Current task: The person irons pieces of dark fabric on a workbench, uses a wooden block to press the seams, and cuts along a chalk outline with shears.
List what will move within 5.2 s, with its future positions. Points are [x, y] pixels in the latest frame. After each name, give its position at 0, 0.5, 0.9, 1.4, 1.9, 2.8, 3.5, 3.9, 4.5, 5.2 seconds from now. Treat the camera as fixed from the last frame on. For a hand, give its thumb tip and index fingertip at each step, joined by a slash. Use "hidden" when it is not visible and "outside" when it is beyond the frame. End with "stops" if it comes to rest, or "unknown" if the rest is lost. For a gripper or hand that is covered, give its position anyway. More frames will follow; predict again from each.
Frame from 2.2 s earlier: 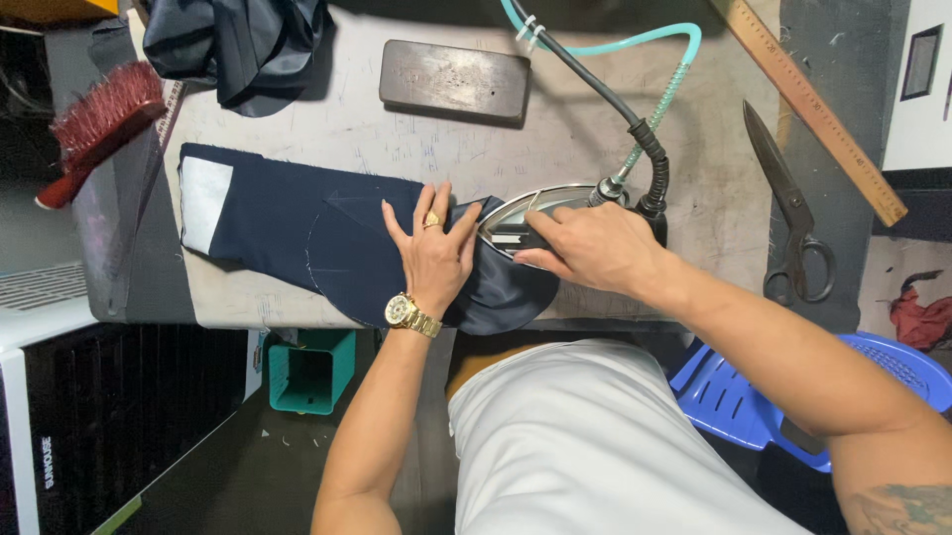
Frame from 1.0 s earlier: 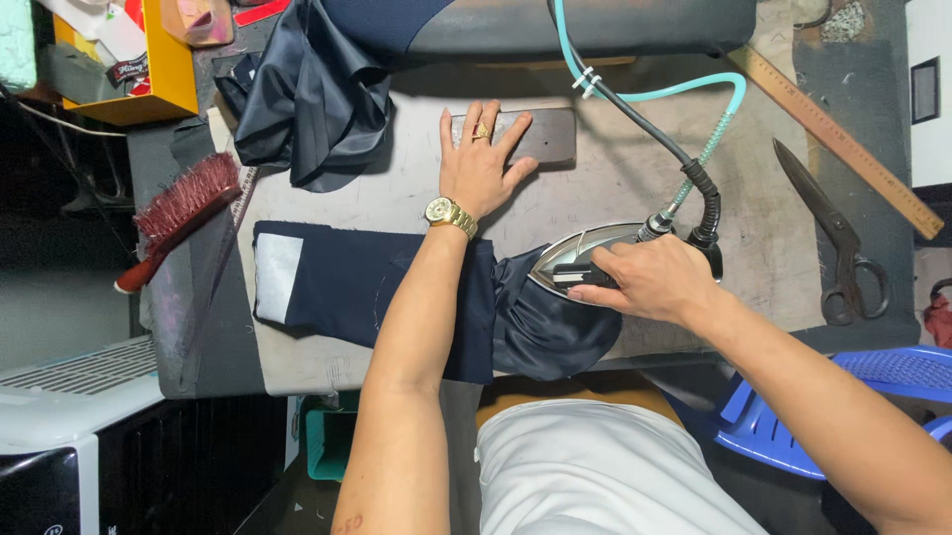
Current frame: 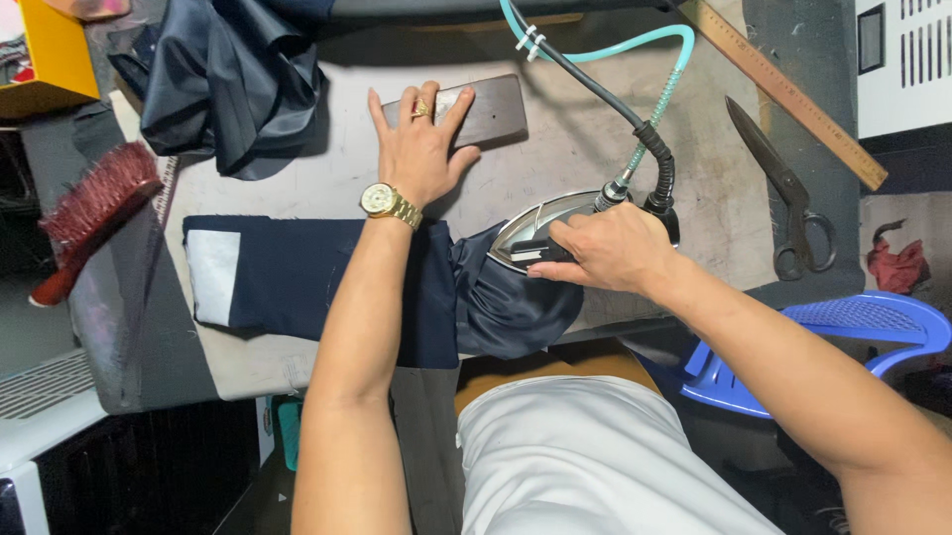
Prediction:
steam iron with black handle: [573, 238] [634, 208] [701, 136] [699, 138] [693, 93] stops
brown wooden pressing block: [458, 117] [465, 235] [572, 239] [595, 257] [704, 245] stops
navy sleeve with grey satin lining: [339, 285] [339, 285] [339, 285] [339, 285] [339, 285] [360, 276] [369, 261] [364, 264] [366, 256] [381, 262]
left hand: [482, 150]/[468, 90] [486, 270]/[456, 230] [583, 263]/[587, 225] [592, 275]/[599, 235] [713, 275]/[731, 235] [482, 245]/[475, 244] [473, 199]/[458, 184] [444, 196]/[425, 197] [462, 209]/[467, 190] [491, 218]/[494, 197]
right hand: [534, 274]/[583, 242] [593, 238]/[634, 213] [659, 142]/[706, 123] [653, 124]/[700, 109] [677, 35]/[700, 41] [511, 287]/[506, 265] [494, 266]/[494, 245] [479, 275]/[480, 256] [483, 272]/[486, 254] [657, 271]/[678, 232]

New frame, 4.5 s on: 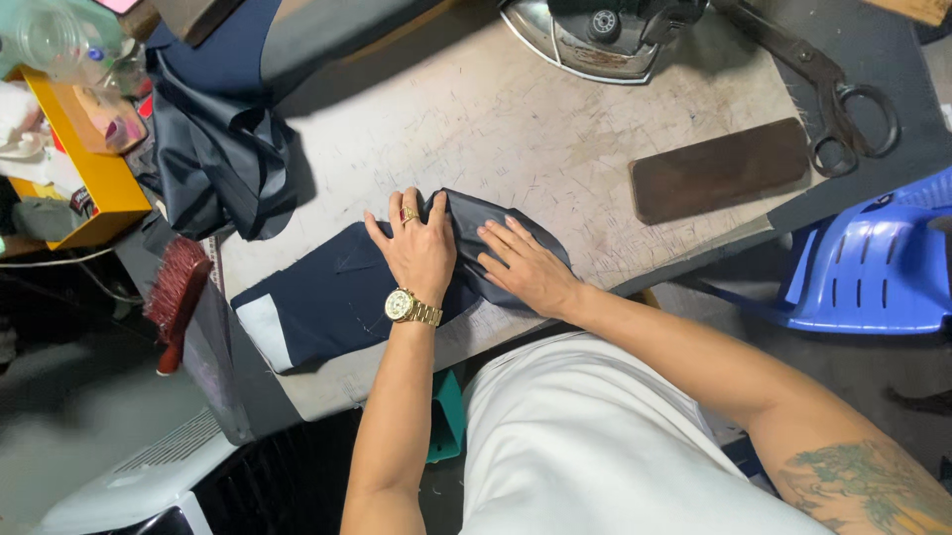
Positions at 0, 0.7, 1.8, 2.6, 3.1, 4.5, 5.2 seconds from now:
steam iron with black handle: [598, 33] [598, 33] [549, 185] [592, 59] stops
brown wooden pressing block: [718, 171] [716, 173] [593, 304] [597, 169] [629, 145] stops
large black tailor's shears: [818, 74] [818, 74] [818, 74] [811, 61] [815, 70] [647, 289] [631, 282]
navy sleeve with grey satin lining: [387, 279] [385, 286] [395, 292] [395, 292] [407, 281] [385, 263] [385, 261]
left hand: [444, 216]/[442, 197] [469, 217]/[463, 198] [636, 327]/[591, 310] [655, 178]/[587, 169] [501, 225]/[501, 224] [559, 254]/[561, 250] [556, 254]/[563, 249]
right hand: [481, 269]/[477, 251] [659, 218]/[670, 170] [525, 208]/[507, 179] [794, 140]/[802, 115] [841, 156]/[836, 126] [664, 341]/[670, 341] [641, 336]/[642, 319]

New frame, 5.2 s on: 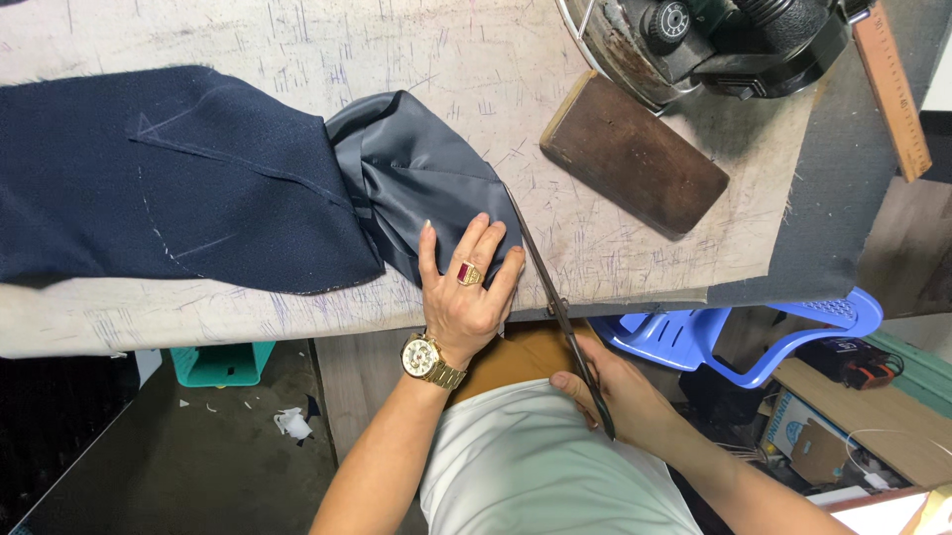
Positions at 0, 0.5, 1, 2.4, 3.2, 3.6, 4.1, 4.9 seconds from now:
large black tailor's shears: [559, 309] [559, 307] [562, 304] [568, 293] [564, 275] [562, 274] [575, 268] [611, 292]
navy sleeve with grey satin lining: [245, 181] [246, 180] [246, 181] [233, 185] [209, 200] [207, 201] [212, 199] [219, 214]
right hand: [554, 378]/[553, 351] [553, 377]/[557, 349] [557, 376]/[559, 352] [566, 362]/[590, 366] [568, 352]/[567, 317] [561, 352]/[563, 320] [583, 353]/[585, 310] [623, 370]/[606, 334]

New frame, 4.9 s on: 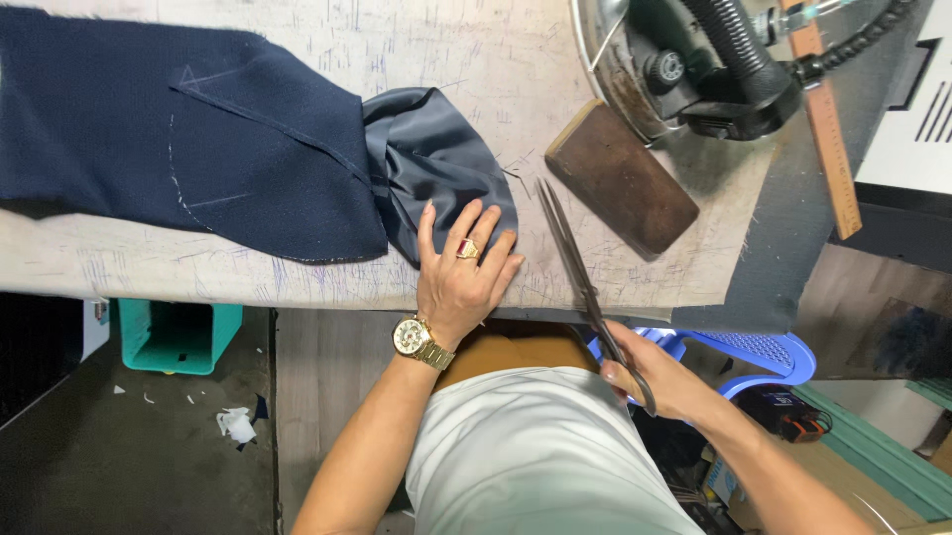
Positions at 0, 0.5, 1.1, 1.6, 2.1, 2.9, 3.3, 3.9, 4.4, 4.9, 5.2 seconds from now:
large black tailor's shears: [589, 297] [643, 316] [583, 300] [562, 293] [554, 291] [552, 291] [555, 290] [626, 318] [568, 260] [557, 249] [554, 247]
navy sleeve with grey satin lining: [271, 149] [255, 150] [261, 143] [270, 140] [268, 142] [269, 142] [268, 143] [251, 149] [248, 147] stops
left hand: [521, 251]/[512, 232] [504, 216]/[507, 202] [513, 217]/[512, 206] [513, 220]/[512, 203] [511, 220]/[511, 203] [511, 221]/[510, 204] [510, 221]/[509, 203] [514, 235]/[504, 206] [524, 229]/[485, 194] [484, 218]/[468, 217] [482, 221]/[471, 219]
right hand: [595, 367]/[580, 336] [645, 383]/[637, 348] [596, 362]/[582, 356] [573, 360]/[560, 343] [556, 361]/[555, 336] [552, 364]/[553, 345] [556, 363]/[556, 342] [624, 386]/[617, 355] [579, 323]/[574, 325] [578, 310]/[574, 316] [574, 313]/[570, 303]

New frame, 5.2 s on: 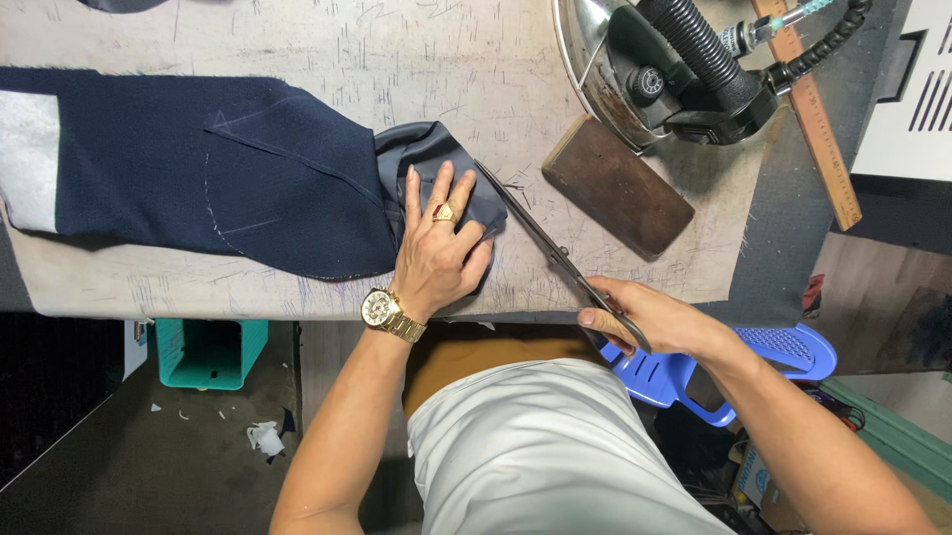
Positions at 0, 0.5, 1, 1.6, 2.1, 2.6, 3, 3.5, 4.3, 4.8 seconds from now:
large black tailor's shears: [559, 254] [553, 254] [554, 258] [774, 283] [778, 202] [766, 200] [775, 232] stops
navy sleeve with grey satin lining: [275, 175] [274, 175] [276, 177] [266, 186] [266, 186] [266, 186] [266, 186] [304, 182] [307, 143] [318, 118]
left hand: [490, 234]/[479, 233] [489, 235]/[481, 233] [489, 235]/[482, 228] [596, 373]/[595, 340] [596, 351]/[588, 348] [305, 311]/[281, 290] [321, 209]/[316, 214] [184, 138]/[180, 88] [238, 241]/[237, 216] outside
right hand: [581, 316]/[578, 306] [570, 319]/[570, 305] [572, 325]/[571, 308] [708, 332]/[716, 317] [732, 258]/[766, 223] [736, 251]/[749, 232] [619, 265]/[623, 232] [534, 208]/[538, 185] [486, 254]/[495, 234] [490, 221]/[510, 207]

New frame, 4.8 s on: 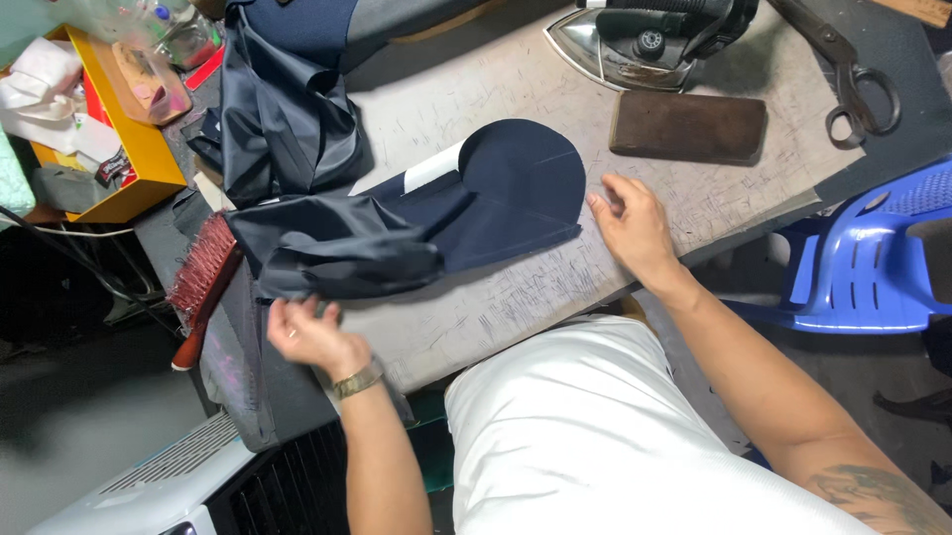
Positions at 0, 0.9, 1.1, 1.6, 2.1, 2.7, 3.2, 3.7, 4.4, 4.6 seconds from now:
steam iron with black handle: [649, 37] [649, 37] [649, 37] [649, 37] [649, 37] [648, 31] [643, 32] [592, 164] [541, 245] [539, 246]
brown wooden pressing block: [689, 128] [689, 128] [689, 128] [689, 128] [680, 125] [681, 130] [727, 188] [487, 401] [309, 398] [305, 393]
navy sleeve with grey satin lining: [439, 215] [444, 213] [442, 210] [422, 215] [423, 230] stops
left hand: [293, 300]/[284, 300] [429, 157]/[417, 157] [427, 176]/[414, 166] [493, 225]/[486, 190] [536, 219]/[517, 192] [706, 147]/[712, 115] [732, 205]/[747, 163] [521, 402]/[480, 409] [342, 390]/[296, 409] [339, 384]/[294, 401]
right hand: [588, 199]/[597, 182] [511, 291]/[513, 268] [521, 274]/[526, 252] [524, 191]/[523, 166] [644, 162]/[656, 127] [704, 63]/[715, 9] [627, 22]/[652, 4] [567, 173]/[577, 156] [518, 293]/[541, 258] [502, 283]/[531, 254]

